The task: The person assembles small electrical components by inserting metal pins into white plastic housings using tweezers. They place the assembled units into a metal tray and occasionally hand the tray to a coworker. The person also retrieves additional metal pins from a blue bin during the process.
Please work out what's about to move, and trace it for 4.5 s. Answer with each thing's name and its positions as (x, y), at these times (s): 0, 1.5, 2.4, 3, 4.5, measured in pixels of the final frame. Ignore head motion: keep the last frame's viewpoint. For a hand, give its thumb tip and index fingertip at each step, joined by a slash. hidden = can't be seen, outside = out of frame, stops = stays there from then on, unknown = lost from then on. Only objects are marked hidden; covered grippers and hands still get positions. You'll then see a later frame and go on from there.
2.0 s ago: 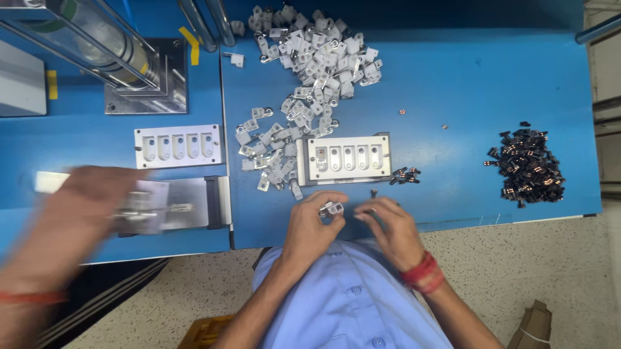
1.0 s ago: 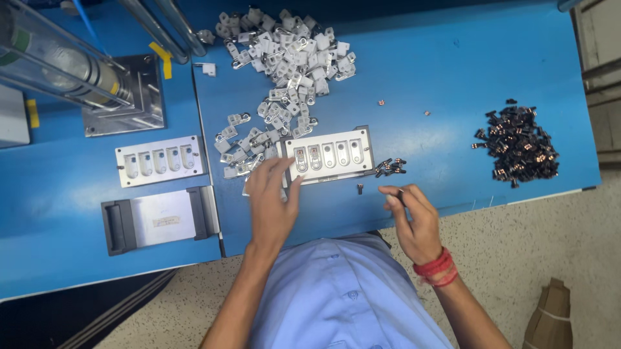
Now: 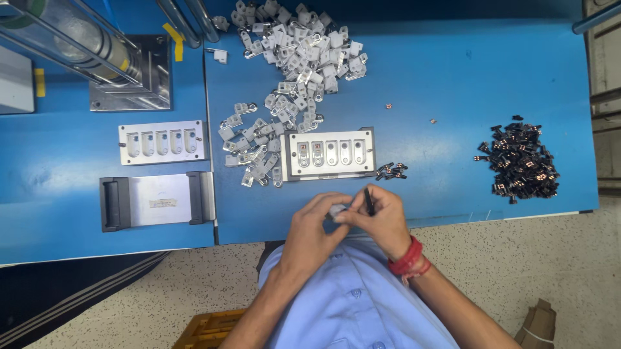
black tweezers: (369, 202) (420, 177) (354, 201) (380, 239) (391, 193)
white plastic housing: (338, 210) (333, 151) stops
white plastic housing: hidden (273, 180) (329, 209) (329, 212) (347, 149)
left hand: (345, 226)/(344, 200) (289, 189)/(279, 166) (328, 220)/(331, 194) (334, 218)/(338, 199) (294, 188)/(282, 157)
right hand: (339, 217)/(354, 210) (402, 176)/(413, 164) (339, 210)/(338, 205) (371, 239)/(370, 233) (385, 196)/(383, 186)

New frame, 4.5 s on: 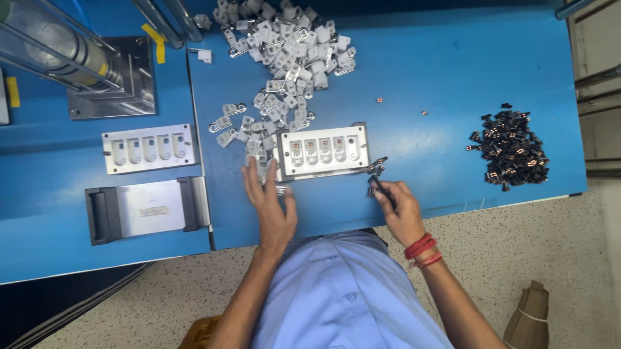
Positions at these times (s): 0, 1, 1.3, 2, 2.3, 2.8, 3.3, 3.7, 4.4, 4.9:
black tweezers: (384, 192) (355, 220) (343, 212) (349, 229) (351, 233) (367, 214) (370, 142) (361, 204) (365, 225) (376, 216)
white plastic housing: hidden (298, 216) (309, 223) (306, 220) (303, 220) (320, 213) (366, 145) (368, 151) stops
white plastic housing: (282, 190) (282, 190) (282, 190) (282, 190) (282, 190) (282, 190) (321, 192) (321, 197) (343, 229) (340, 230)
small black pin insert: hidden (350, 198) (350, 198) (350, 198) (350, 198) (350, 198) (350, 198) (350, 207) (343, 225) hidden
left hand: (285, 191)/(272, 160) (308, 219)/(304, 206) (319, 225)/(323, 207) (319, 225)/(323, 202) (315, 227)/(322, 207) (333, 234)/(329, 192) (319, 202)/(301, 192) (322, 200)/(309, 192) (336, 240)/(343, 198) (345, 235)/(346, 218)
right hand: (378, 195)/(376, 185) (337, 229)/(336, 216) (325, 227)/(328, 211) (345, 235)/(344, 227) (348, 241)/(348, 233) (348, 225)/(349, 204) (356, 155)/(365, 129) (345, 212)/(354, 198) (345, 234)/(345, 220) (355, 226)/(353, 217)

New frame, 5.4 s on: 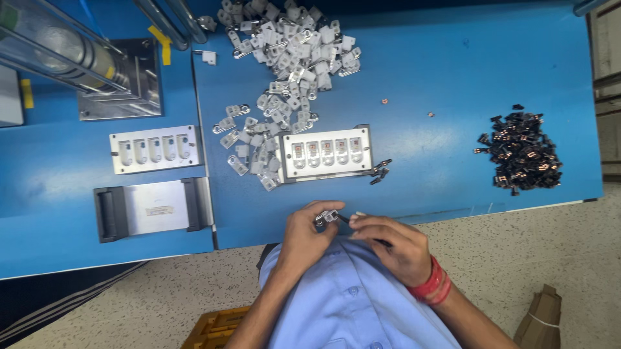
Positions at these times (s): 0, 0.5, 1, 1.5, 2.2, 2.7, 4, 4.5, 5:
black tweezers: (364, 231) (395, 211) (402, 203) (372, 193) (413, 201) (400, 174) (367, 180) (351, 177) (364, 190)
five-slot metal tray: (327, 153) (327, 153) (243, 198) (131, 215) (134, 191) stops
five-slot metal tray: (154, 149) (154, 149) (154, 149) (154, 149) (184, 132) (325, 141) (318, 133) stops
white plastic housing: (326, 218) (373, 210) (374, 209) (339, 202) (394, 198) (384, 173) (347, 130) stops
white plastic housing: hidden hidden hidden hidden hidden hidden (268, 181) (322, 192) (333, 196)
left hand: (334, 223)/(340, 204) (348, 226)/(342, 186) (252, 207)/(250, 186) (162, 221)/(169, 225) (193, 162)/(173, 111) (318, 168)/(323, 114) (276, 182)/(269, 176) (325, 202)/(327, 170) (337, 203)/(343, 185)
right hand: (361, 238)/(356, 233) (365, 215)/(376, 194) (371, 211)/(380, 190) (346, 207)/(353, 182) (383, 207)/(396, 188) (374, 183)/(384, 159) (352, 185)/(357, 180) (323, 190)/(328, 182) (343, 195)/(344, 190)

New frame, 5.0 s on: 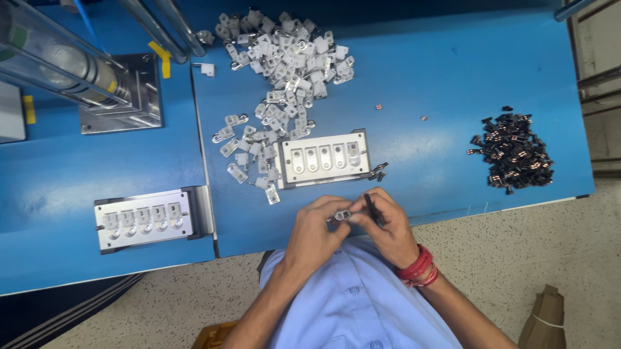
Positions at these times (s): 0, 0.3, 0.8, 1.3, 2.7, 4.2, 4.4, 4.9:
black tweezers: (373, 209) (380, 230) (403, 208) (394, 184) (372, 222) (392, 225) (364, 247) (362, 224)
white plastic housing: (341, 215) (340, 210) (350, 158) (335, 155) stops
white plastic housing: (273, 195) (273, 195) (273, 195) (277, 194) (315, 215) (320, 156) stops
white plastic housing: hidden hidden hidden hidden hidden (274, 192) (299, 217) (310, 215)
left hand: (346, 223)/(351, 204) (347, 215)/(350, 198) (355, 168)/(349, 149) (287, 205)/(263, 193) (327, 218)/(327, 204) (285, 206)/(266, 190) (309, 219)/(306, 208) (320, 218)/(319, 206)
right hand: (352, 215)/(353, 210) (380, 240)/(385, 237) (402, 216)/(407, 208) (375, 182)/(384, 174) (357, 222)/(355, 212) (370, 219)/(371, 217) (341, 244)/(342, 235) (348, 223)/(346, 217)

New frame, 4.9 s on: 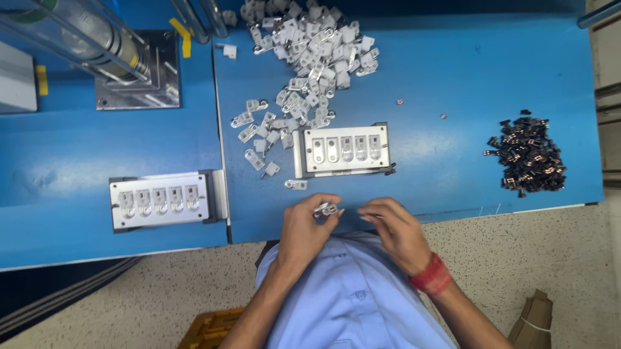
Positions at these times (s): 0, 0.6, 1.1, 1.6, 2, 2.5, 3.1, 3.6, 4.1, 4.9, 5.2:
black tweezers: (380, 222) (395, 212) (423, 181) (403, 191) (371, 218) (368, 216) (357, 222) (425, 202) (377, 186) (366, 194) (379, 204)
five-slot metal tray: (346, 148) (346, 148) (346, 148) (346, 148) (346, 148) (346, 148) (346, 148) (334, 153) (344, 149) (153, 202) (154, 201)
white plastic housing: (325, 209) (327, 166) (327, 151) (327, 151) (327, 151) (327, 151) (327, 151) (327, 151) hidden hidden hidden
white plastic housing: (296, 184) (296, 184) (296, 184) (301, 185) (298, 200) (324, 212) (322, 212) (306, 154) hidden hidden hidden
left hand: (337, 213)/(336, 200) (331, 178)/(327, 158) (324, 184)/(311, 156) (311, 195)/(296, 175) (305, 202)/(296, 194) (332, 218)/(333, 200) (326, 220)/(333, 200) (307, 168)/(289, 149) (328, 165)/(315, 153) (135, 220)/(145, 209) (136, 214)/(124, 217)
right hand: (366, 220)/(364, 213) (392, 216)/(394, 210) (410, 179)/(410, 163) (390, 186)/(390, 177) (353, 222)/(351, 211) (350, 218)/(349, 209) (353, 232)/(353, 222) (419, 205)/(424, 197) (374, 192)/(377, 176) (353, 196)/(360, 188) (365, 203)/(369, 196)

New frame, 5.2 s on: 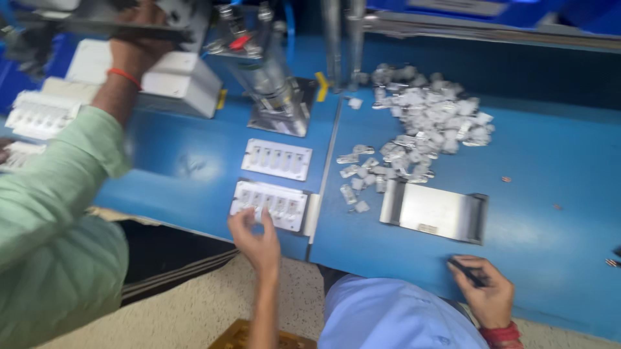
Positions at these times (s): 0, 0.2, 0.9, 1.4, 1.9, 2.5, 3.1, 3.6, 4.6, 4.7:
black tweezers: (467, 272) (460, 274) (516, 305) (532, 308) (480, 285) (444, 253) (460, 268) (457, 261) (450, 259) (451, 258)
five-slot metal tray: (277, 160) (282, 150) (480, 212) (465, 208) (437, 197) stops
white plastic housing: (361, 207) (361, 207) (361, 207) (361, 207) (362, 207) (383, 226) (409, 249) (403, 241) stops
left hand: (263, 204)/(255, 203) (288, 164)/(300, 139) (487, 242)/(517, 194) (464, 235)/(495, 189) (374, 216)/(372, 198) (419, 262)/(428, 240) (428, 253)/(439, 239) (418, 244)/(430, 231) (412, 241)/(421, 229) (411, 243)/(420, 230)
right hand: (451, 266)/(457, 261) (444, 273)/(450, 266) (497, 298)/(506, 296) (514, 301)/(518, 298) (459, 285)/(463, 281) (417, 253)/(426, 249) (455, 274)/(456, 264) (448, 270)/(451, 257) (441, 265)/(445, 253) (442, 265)/(444, 253)

